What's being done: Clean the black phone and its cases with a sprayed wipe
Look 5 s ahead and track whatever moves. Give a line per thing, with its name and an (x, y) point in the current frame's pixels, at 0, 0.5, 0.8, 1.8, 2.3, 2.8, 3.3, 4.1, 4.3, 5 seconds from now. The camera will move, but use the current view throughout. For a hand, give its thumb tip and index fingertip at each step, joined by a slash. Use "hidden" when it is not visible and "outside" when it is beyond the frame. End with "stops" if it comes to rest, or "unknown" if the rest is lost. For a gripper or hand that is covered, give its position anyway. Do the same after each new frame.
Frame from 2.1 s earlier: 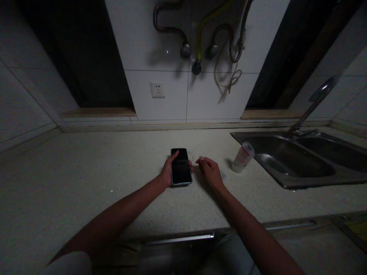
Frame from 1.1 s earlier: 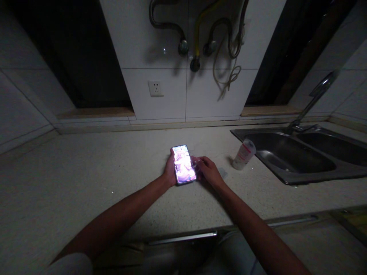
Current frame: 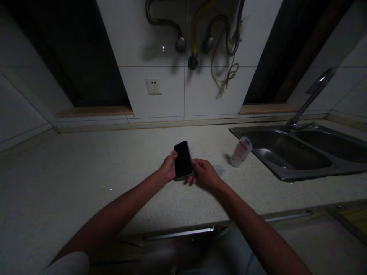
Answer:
blue phone case: hidden hidden hidden (187, 152) (183, 151) (178, 152) (177, 154) (198, 150) (201, 150) (194, 158)
left hand: (177, 153)/(187, 156) (176, 152)/(185, 154) (175, 152)/(184, 154) (194, 163)/(185, 149) (188, 166)/(183, 151) (183, 161)/(183, 156) (179, 162)/(182, 156) (185, 156)/(188, 161) (185, 160)/(180, 148) (183, 164)/(176, 152)
right hand: (189, 160)/(189, 169) (188, 166)/(186, 167) (188, 169)/(187, 167) (190, 168)/(185, 163) (189, 171)/(184, 158) (187, 168)/(182, 159) (186, 170)/(179, 160) (208, 156)/(208, 145) (210, 155)/(211, 146) (202, 161)/(202, 159)

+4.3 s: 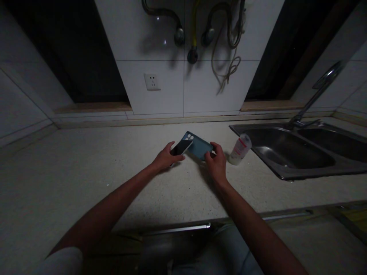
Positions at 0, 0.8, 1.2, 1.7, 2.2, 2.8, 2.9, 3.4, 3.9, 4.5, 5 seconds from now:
black smartphone: (179, 150) (174, 154) (173, 153) stops
blue phone case: (200, 147) (193, 155) stops
left hand: (183, 157)/(178, 144) (181, 161)/(175, 149) (179, 157)/(170, 146) (178, 157)/(170, 149) (192, 164)/(192, 151) (195, 175)/(196, 166) stops
right hand: (208, 152)/(210, 143) (200, 158)/(200, 156) (198, 162)/(198, 156) (197, 164)/(197, 160) (197, 161)/(195, 157) (198, 158)/(196, 157) (199, 158)/(196, 157) (198, 160)/(195, 158) (198, 160)/(195, 160) stops

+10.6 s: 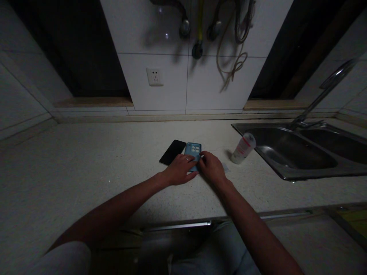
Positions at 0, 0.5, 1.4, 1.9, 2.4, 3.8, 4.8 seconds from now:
black smartphone: (173, 152) (173, 152) (173, 152) (174, 149) (174, 152) (179, 156) (175, 153)
left hand: (197, 173)/(198, 164) (198, 174)/(198, 167) (189, 160)/(191, 156) (180, 155)/(174, 148) (178, 157)/(172, 145) (186, 159)/(177, 141) (179, 156)/(170, 147)

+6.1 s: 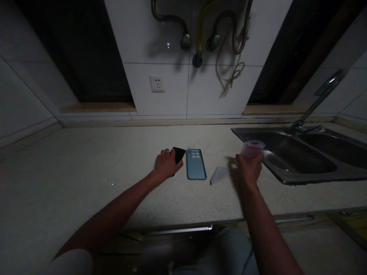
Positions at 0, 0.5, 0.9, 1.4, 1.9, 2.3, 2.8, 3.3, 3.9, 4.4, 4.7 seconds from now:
clear bottle with pink label: (251, 152) (219, 156) (209, 161) (217, 162) (229, 161) (237, 161) (236, 159) (225, 157) (224, 159) (220, 163) (221, 162)
white wipe: (219, 174) (219, 174) (219, 174) (219, 174) (219, 174) (219, 174) (206, 189) (196, 179) (206, 189) (204, 189) (204, 187)
left hand: (181, 161)/(175, 151) (199, 168)/(197, 151) (204, 177)/(203, 159) (201, 178)/(209, 163) (206, 186)/(211, 172) (214, 191)/(215, 179) (205, 168)/(206, 174) (201, 167)/(209, 173) (212, 178)/(209, 181) (207, 174)/(204, 175) (203, 172)/(202, 172)
right hand: (237, 154)/(254, 149) (216, 156)/(220, 156) (206, 165)/(212, 158) (214, 157)/(217, 159) unknown

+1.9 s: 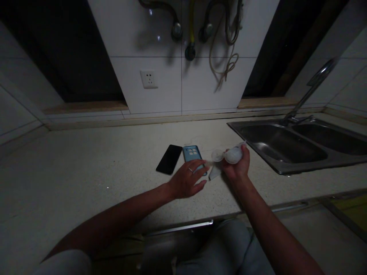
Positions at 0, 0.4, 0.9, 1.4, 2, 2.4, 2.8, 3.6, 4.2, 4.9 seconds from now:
clear bottle with pink label: (226, 156) (234, 155) (233, 154) (222, 152) (222, 154) (218, 158) (219, 158) (224, 154) (223, 154) (218, 156)
white wipe: (215, 173) (215, 173) (203, 184) (194, 175) (203, 185) (201, 185) (200, 183) (197, 177) (197, 184) (201, 189)
left hand: (205, 183)/(210, 169) (213, 187)/(213, 175) (203, 165)/(205, 171) (199, 163)/(207, 169) (211, 174)/(208, 178) (205, 170)/(203, 171) (201, 168)/(201, 168) (201, 165)/(202, 174) (206, 169)/(210, 176) (211, 173)/(209, 182)

